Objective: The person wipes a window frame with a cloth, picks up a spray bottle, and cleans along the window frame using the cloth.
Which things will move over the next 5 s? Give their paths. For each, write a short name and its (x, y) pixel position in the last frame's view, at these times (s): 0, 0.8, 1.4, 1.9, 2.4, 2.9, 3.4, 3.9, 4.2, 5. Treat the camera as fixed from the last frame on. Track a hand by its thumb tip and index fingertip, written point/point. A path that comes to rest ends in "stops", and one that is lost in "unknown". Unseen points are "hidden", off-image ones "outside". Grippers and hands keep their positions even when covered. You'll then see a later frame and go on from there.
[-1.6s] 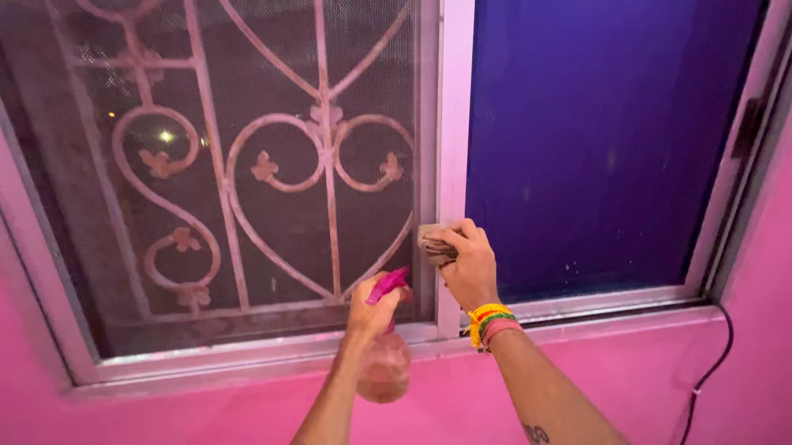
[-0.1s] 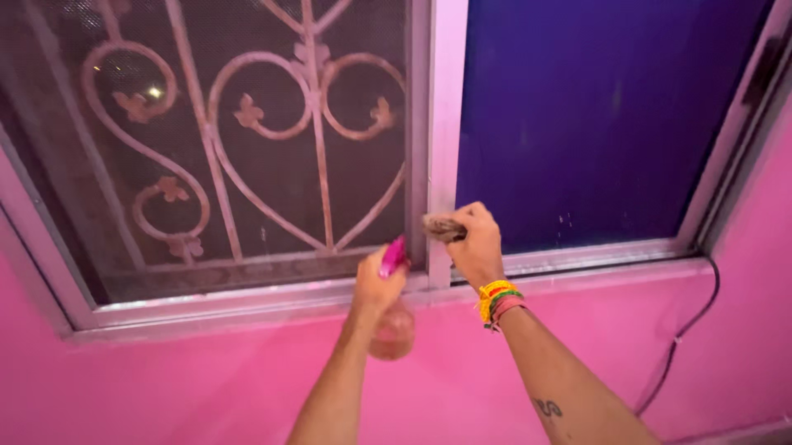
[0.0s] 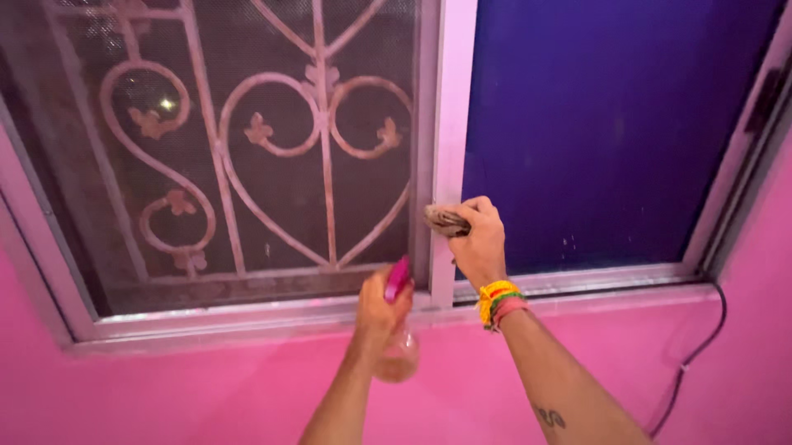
clear spray bottle with pink nozzle: (397, 337) (386, 334) (394, 329) (399, 333) (398, 330) (397, 338) (394, 330) (398, 331) (397, 322) (394, 320)
brown cleaning cloth: (447, 221) (447, 212) (444, 242) (452, 234) (455, 226) (457, 235) (454, 217) (439, 214) (433, 253) (488, 194)
left hand: (409, 282)/(404, 275) (400, 274)/(397, 280) (403, 276)/(402, 280) (412, 278)/(406, 286) (413, 276)/(396, 287) (413, 283)/(396, 298) (410, 275)/(396, 284) (416, 276)/(393, 285) (410, 271)/(400, 281) (412, 269)/(393, 275)
right hand: (456, 232)/(444, 209) (452, 232)/(447, 205) (446, 258)/(440, 231) (454, 251)/(450, 221) (465, 249)/(451, 215) (464, 254)/(458, 223) (458, 231)/(455, 199) (436, 218)/(448, 207) (432, 257)/(440, 244) (481, 199)/(489, 185)

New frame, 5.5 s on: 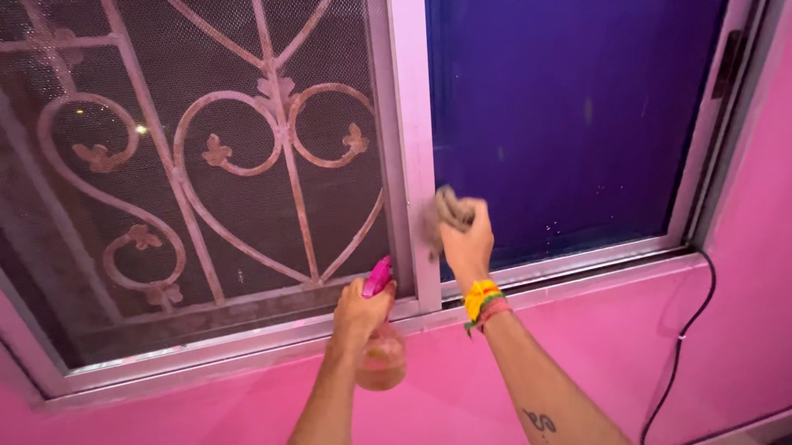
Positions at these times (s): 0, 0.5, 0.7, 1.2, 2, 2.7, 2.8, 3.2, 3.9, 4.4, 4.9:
clear spray bottle with pink nozzle: (381, 339) (379, 339) (382, 338) (383, 342) (382, 342) (378, 353) (380, 351) (378, 351) (376, 353) (374, 355) (351, 362)
brown cleaning cloth: (449, 213) (432, 256) (424, 231) (418, 228) (426, 307) (426, 311) (428, 308) (431, 312) (410, 317) stops
left hand: (393, 283)/(371, 291) (392, 284)/(373, 293) (394, 283)/(375, 291) (396, 287)/(375, 296) (396, 290)/(379, 298) (392, 296)/(376, 308) (391, 296)/(376, 307) (393, 297)/(379, 313) (390, 297)/(373, 309) (390, 301)/(373, 314) (366, 304)/(353, 321)
right hand: (444, 220)/(455, 208) (434, 272)/(433, 244) (422, 250)/(428, 222) (423, 258)/(411, 226) (433, 324)/(419, 301) (430, 328)/(421, 306) (430, 327)/(422, 304) (434, 326)/(426, 306) (417, 329)/(409, 309) (418, 328)/(410, 295) (419, 327)/(412, 298)

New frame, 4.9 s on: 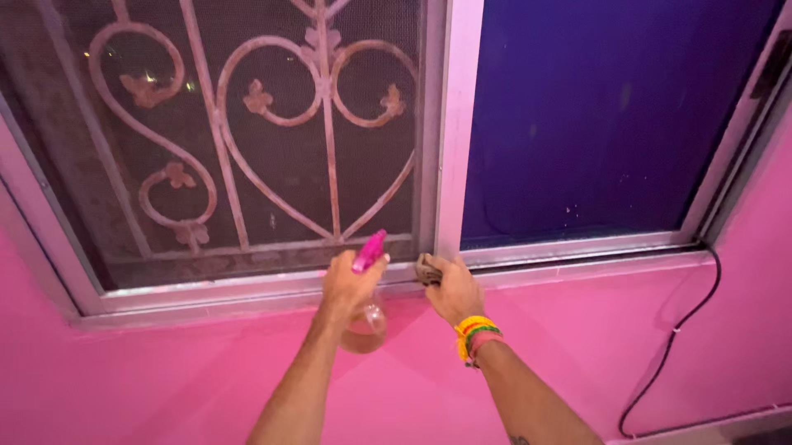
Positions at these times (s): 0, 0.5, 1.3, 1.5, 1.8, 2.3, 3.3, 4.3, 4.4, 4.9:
clear spray bottle with pink nozzle: (365, 309) (376, 305) (364, 305) (367, 307) (360, 307) (361, 310) (408, 311) (409, 307) (407, 311) (409, 313)
brown cleaning cloth: (427, 269) (396, 272) (421, 272) (394, 276) (403, 273) (449, 283) (441, 286) (467, 253) (472, 229) (468, 237)
left hand: (383, 257)/(369, 271) (388, 254)/(375, 266) (376, 260)/(369, 270) (379, 259)/(364, 271) (372, 260)/(363, 277) (376, 262)/(367, 276) (419, 263)/(406, 282) (421, 262)/(402, 272) stops
right hand: (432, 283)/(428, 256) (401, 285)/(393, 256) (428, 288)/(420, 255) (402, 289)/(395, 258) (415, 288)/(402, 262) (460, 295)/(444, 270) (448, 295)/(438, 271) (468, 252)/(466, 234) (469, 232)/(470, 216) (465, 242)/(471, 228)

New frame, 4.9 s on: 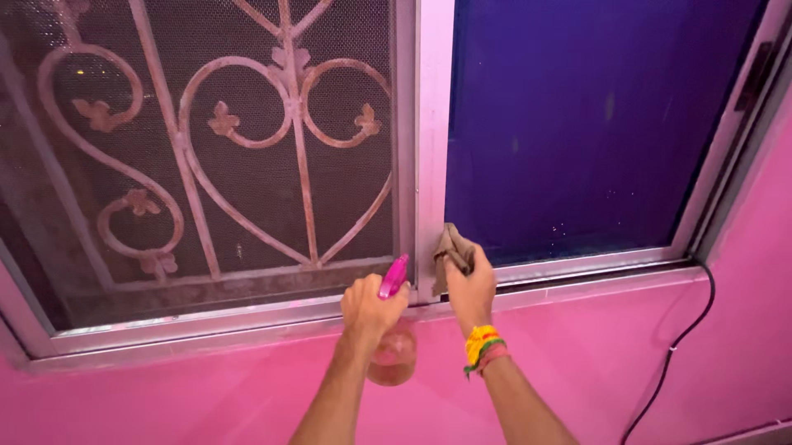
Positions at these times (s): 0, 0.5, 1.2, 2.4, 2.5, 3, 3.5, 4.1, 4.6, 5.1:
brown cleaning cloth: (452, 253) (452, 266) (442, 264) (436, 276) (438, 278) (439, 276) (450, 272) (435, 266) (425, 257) (424, 261)
right hand: (449, 259)/(455, 244) (445, 277)/(461, 264) (433, 273)/(446, 259) (441, 301)/(433, 271) (443, 298)/(432, 269) (439, 293)/(435, 270) (450, 280)/(455, 261) (438, 279)/(435, 259) (429, 273)/(425, 250) (429, 278)/(422, 253)

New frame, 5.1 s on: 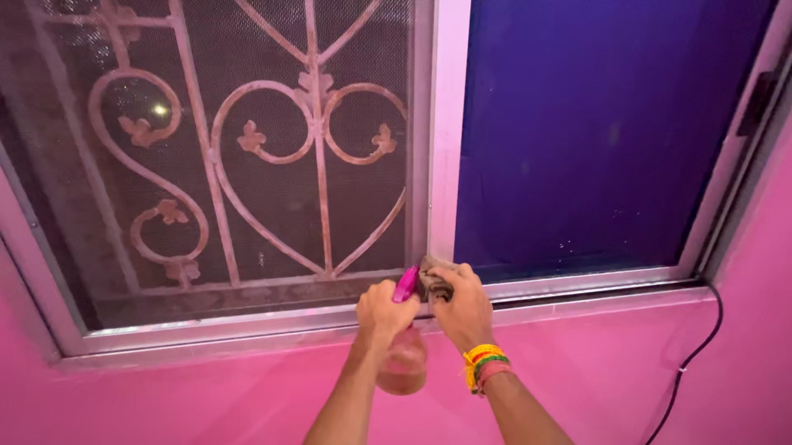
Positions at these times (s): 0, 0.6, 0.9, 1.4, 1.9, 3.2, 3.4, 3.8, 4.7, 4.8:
clear spray bottle with pink nozzle: (402, 342) (400, 306) (392, 295) (391, 290) (382, 292) (401, 239) (404, 219) (403, 205) stops
brown cleaning cloth: (434, 279) (435, 234) (429, 272) (429, 221) (440, 178) (477, 140) (470, 181) (475, 147) (476, 144) (472, 138)
left hand: (412, 296)/(399, 301) (410, 248)/(398, 262) (408, 235)/(400, 247) (415, 227)/(392, 241) (413, 222)/(387, 237) (424, 161)/(412, 156) (428, 144)/(417, 136) (422, 127)/(414, 123) stops
right hand: (439, 297)/(433, 272) (429, 241)/(438, 223) (429, 277)/(433, 251) (424, 228)/(430, 208) (440, 189)/(446, 169) (483, 143)/(490, 125) (477, 176)/(477, 163) (484, 138)/(485, 120) (480, 147)/(486, 124) (469, 143)/(482, 119)

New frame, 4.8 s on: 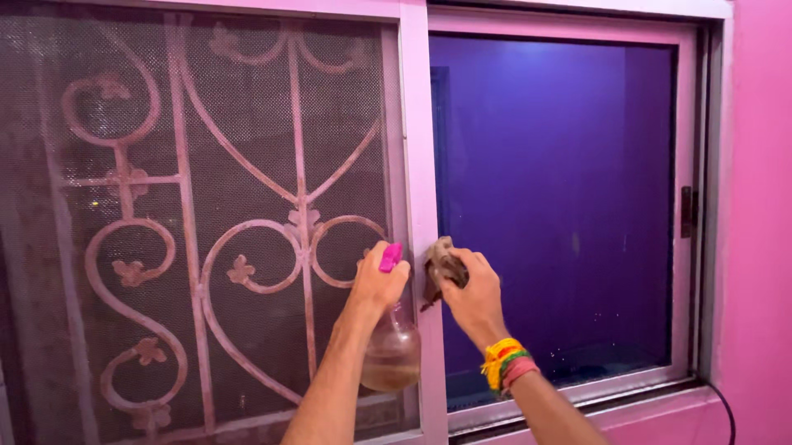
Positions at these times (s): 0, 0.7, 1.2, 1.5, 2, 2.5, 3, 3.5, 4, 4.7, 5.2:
clear spray bottle with pink nozzle: (391, 330) (391, 334) (392, 336) (387, 321) (369, 320) (376, 321) (383, 312) (379, 259) (368, 236) (366, 180) (361, 171)
brown cleaning cloth: (444, 268) (426, 240) (425, 255) (419, 282) (403, 271) (416, 215) (426, 248) (417, 200) (416, 194) (417, 114) (406, 112)
left hand: (402, 261)/(394, 260) (405, 266)/(396, 259) (406, 266)/(398, 259) (397, 254)/(389, 254) (388, 249)/(389, 244) (390, 252)/(394, 240) (403, 241)/(398, 239) (395, 189)/(394, 177) (390, 166)/(378, 143) (389, 104)/(384, 110) (379, 98)/(375, 104)
right hand: (443, 272)/(450, 252) (443, 252)/(424, 231) (437, 267)/(422, 253) (427, 300)/(418, 276) (409, 273)/(408, 253) (418, 211)/(422, 195) (439, 258)/(425, 237) (435, 208)/(416, 186) (436, 217)/(415, 192) (437, 122)/(417, 100) (424, 111)/(406, 91)

